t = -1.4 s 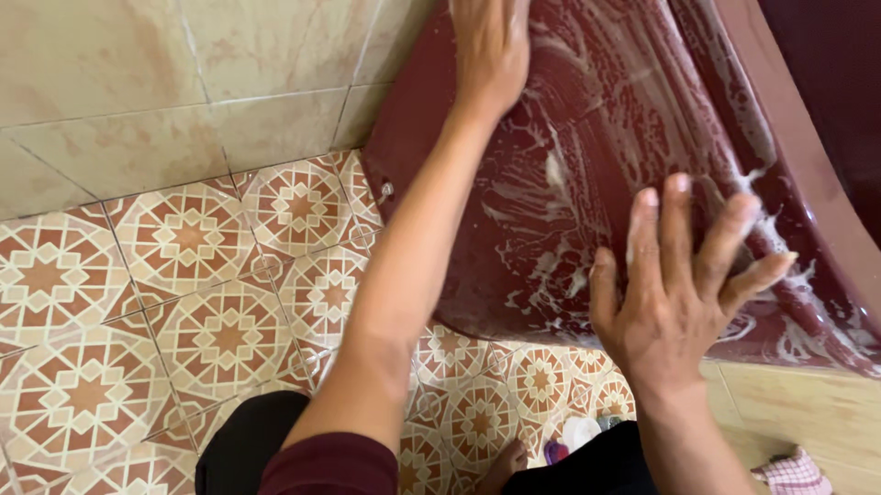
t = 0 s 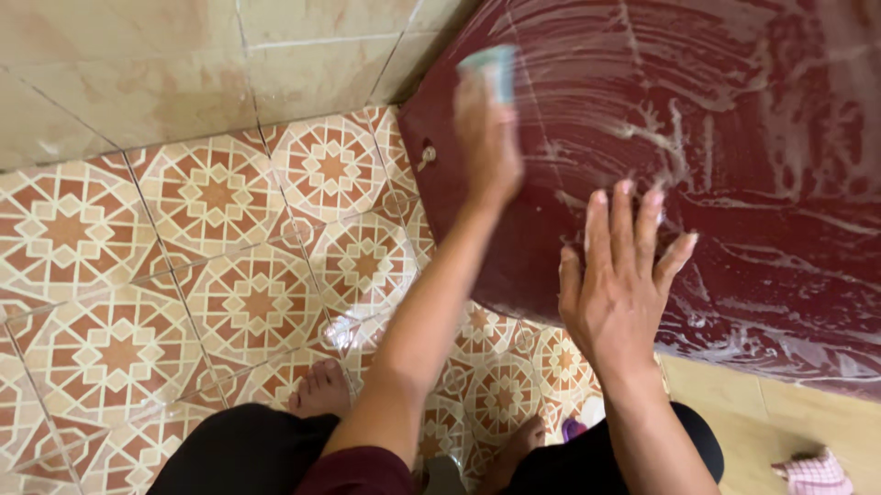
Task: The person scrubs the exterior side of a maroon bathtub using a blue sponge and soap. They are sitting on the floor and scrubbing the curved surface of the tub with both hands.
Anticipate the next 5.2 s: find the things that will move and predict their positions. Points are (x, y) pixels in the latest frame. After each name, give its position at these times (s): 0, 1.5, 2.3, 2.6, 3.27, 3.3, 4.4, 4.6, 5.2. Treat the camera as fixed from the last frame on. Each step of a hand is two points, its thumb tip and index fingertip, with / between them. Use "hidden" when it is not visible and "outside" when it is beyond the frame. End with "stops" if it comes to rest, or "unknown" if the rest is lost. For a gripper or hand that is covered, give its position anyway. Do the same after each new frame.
blue sponge: (491, 76) (408, 94) (412, 113) (414, 128) (410, 157) (410, 152) (427, 83) (465, 119) (583, 97)
left hand: (505, 110)/(488, 66) (421, 94)/(390, 87) (427, 119)/(397, 98) (423, 137)/(404, 117) (404, 154)/(404, 138) (404, 157)/(406, 141) (444, 101)/(419, 72) (481, 153)/(453, 118) (602, 148)/(568, 85)
right hand: (568, 250)/(602, 196) (507, 231)/(516, 179) (475, 224)/(476, 177) (468, 211)/(472, 164) (472, 218)/(465, 165) (472, 218)/(465, 165) (490, 238)/(481, 189) (525, 239)/(515, 189) (639, 247)/(660, 196)

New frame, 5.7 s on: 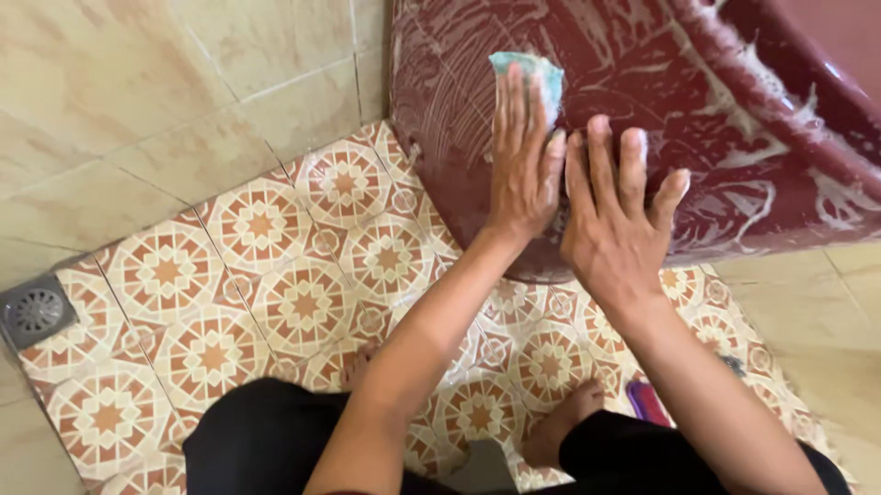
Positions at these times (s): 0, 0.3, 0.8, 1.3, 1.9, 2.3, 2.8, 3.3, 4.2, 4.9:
blue sponge: (531, 85) (481, 111) (458, 148) (522, 139) (507, 125) (509, 74) (670, 112) (446, 139) (433, 142) (557, 124)
left hand: (554, 142)/(528, 83) (520, 142)/(474, 101) (482, 161)/(452, 135) (559, 173)/(523, 120) (547, 160)/(502, 112) (538, 134)/(501, 74) (662, 195)/(696, 127) (470, 146)/(437, 129) (445, 145)/(420, 134) (592, 189)/(562, 124)
right hand: (590, 190)/(586, 136) (580, 203)/(576, 148) (636, 196)/(640, 145) (620, 185)/(623, 144) (588, 225)/(578, 175) (636, 224)/(678, 192) (671, 227)/(730, 193) (663, 219)/(700, 177) (643, 228)/(656, 182) (643, 222)/(649, 183)

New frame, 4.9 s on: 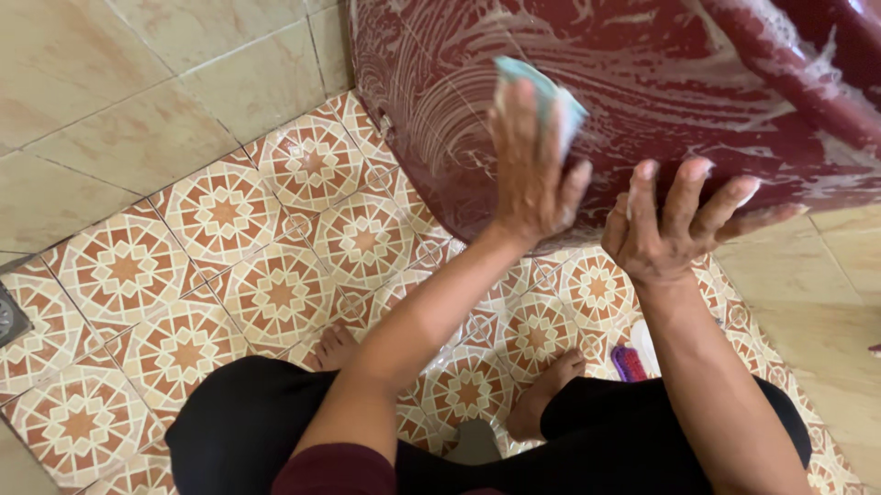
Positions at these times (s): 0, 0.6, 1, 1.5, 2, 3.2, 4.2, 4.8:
blue sponge: (542, 102) (403, 88) (579, 135) (513, 122) (491, 81) (693, 149) (606, 202) (659, 201)
left hand: (584, 170)/(547, 102) (420, 90)/(390, 80) (598, 193)/(595, 140) (552, 173)/(513, 118) (532, 124)/(489, 66) (620, 157)/(659, 92) (556, 209)/(561, 168) (631, 201)/(692, 180)
right hand: (640, 198)/(646, 157) (637, 198)/(641, 160) (644, 216)/(693, 184) (661, 212)/(726, 181) (676, 207)/(720, 173) (586, 186)/(664, 139) (541, 216)/(611, 197) (656, 212)/(667, 194)

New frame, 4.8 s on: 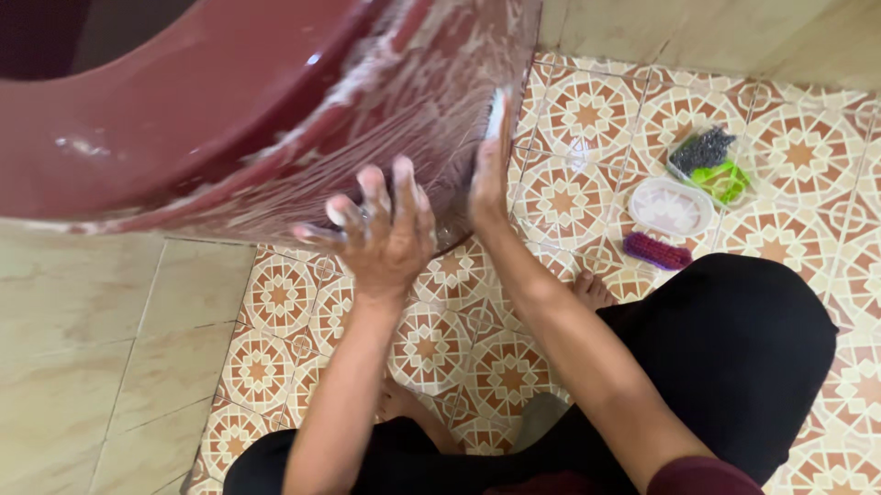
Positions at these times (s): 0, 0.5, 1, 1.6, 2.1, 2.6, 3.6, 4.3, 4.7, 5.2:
blue sponge: (496, 117) (464, 58) (468, 86) (490, 119) (502, 117) (491, 177) (473, 120) (451, 135) (475, 188) (462, 154)
left hand: (412, 192)/(402, 157) (444, 218)/(445, 175) (430, 168)/(446, 115) (469, 176)/(490, 124) (451, 176)/(485, 124) (415, 183)/(416, 127) (413, 208)/(417, 167) (381, 214)/(359, 177) (375, 222)/(357, 186) (371, 235)/(350, 214)
right hand: (491, 136)/(507, 94) (475, 117)/(475, 57) (469, 150)/(475, 89) (503, 133)/(494, 132) (504, 131)/(505, 111) (489, 174)/(494, 169) (464, 167)/(478, 116) (432, 185)/(457, 133) (468, 191)/(484, 180) (440, 183)/(472, 141)

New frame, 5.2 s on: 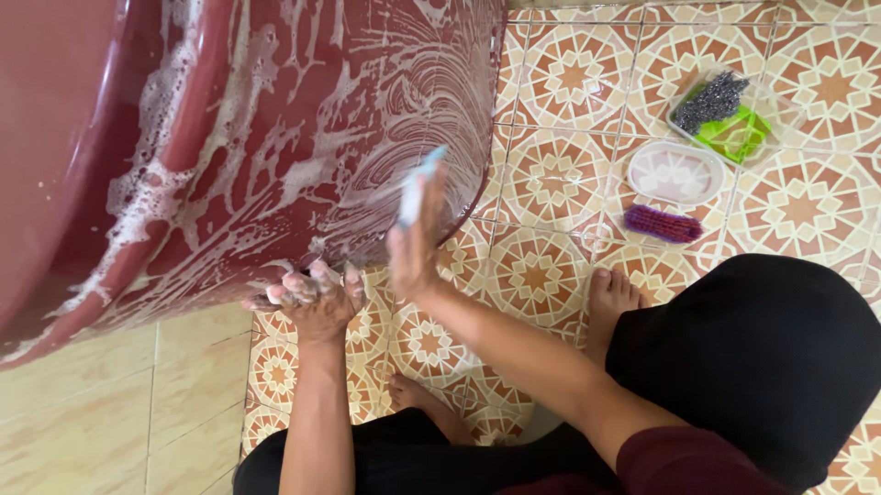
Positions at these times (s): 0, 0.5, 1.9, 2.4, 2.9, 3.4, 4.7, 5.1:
blue sponge: (418, 186) (460, 187) (405, 223) (375, 232) (445, 225) (330, 239) (370, 259) (356, 229)
left hand: (353, 272)/(318, 267) (352, 277)/(321, 267) (313, 288)/(264, 290) (332, 291)/(285, 290) (341, 293)/(304, 287) (341, 286)/(301, 290) (373, 291)/(369, 259) (379, 283)/(366, 253)
right hand: (400, 222)/(427, 168) (454, 194)/(467, 185) (381, 250)/(426, 197) (351, 271)/(396, 205) (464, 186)/(433, 180) (325, 304)/(340, 227) (366, 288)/(340, 275) (342, 267)/(354, 227)

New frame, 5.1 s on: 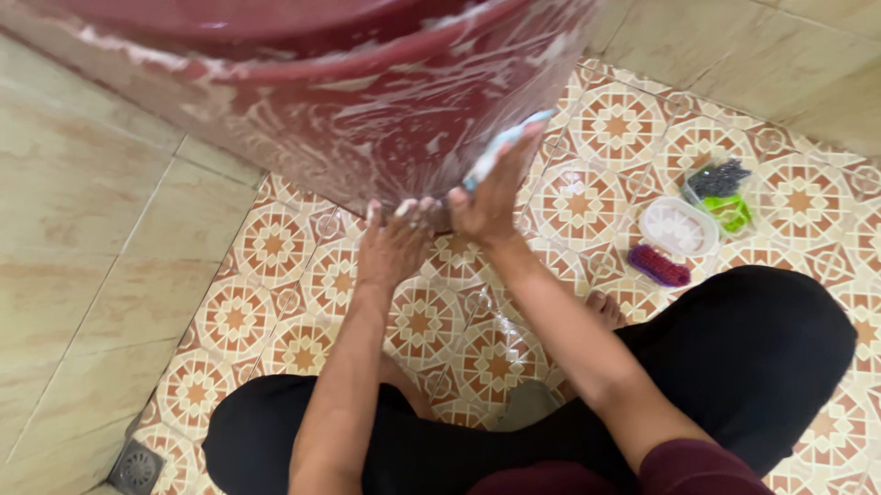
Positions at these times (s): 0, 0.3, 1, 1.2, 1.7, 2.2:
blue sponge: (504, 147) (481, 207) (477, 214) (481, 211) (509, 158) (449, 159)
left hand: (432, 233)/(438, 197) (429, 226)/(429, 196) (431, 228)/(436, 209) (424, 230)/(434, 213) (422, 223)/(417, 205) (420, 225)/(383, 195)
right hand: (462, 184)/(512, 141) (483, 197)/(489, 193) (504, 196)/(476, 192) (509, 190)/(479, 188) (482, 194)/(532, 139) (424, 232)/(439, 163)

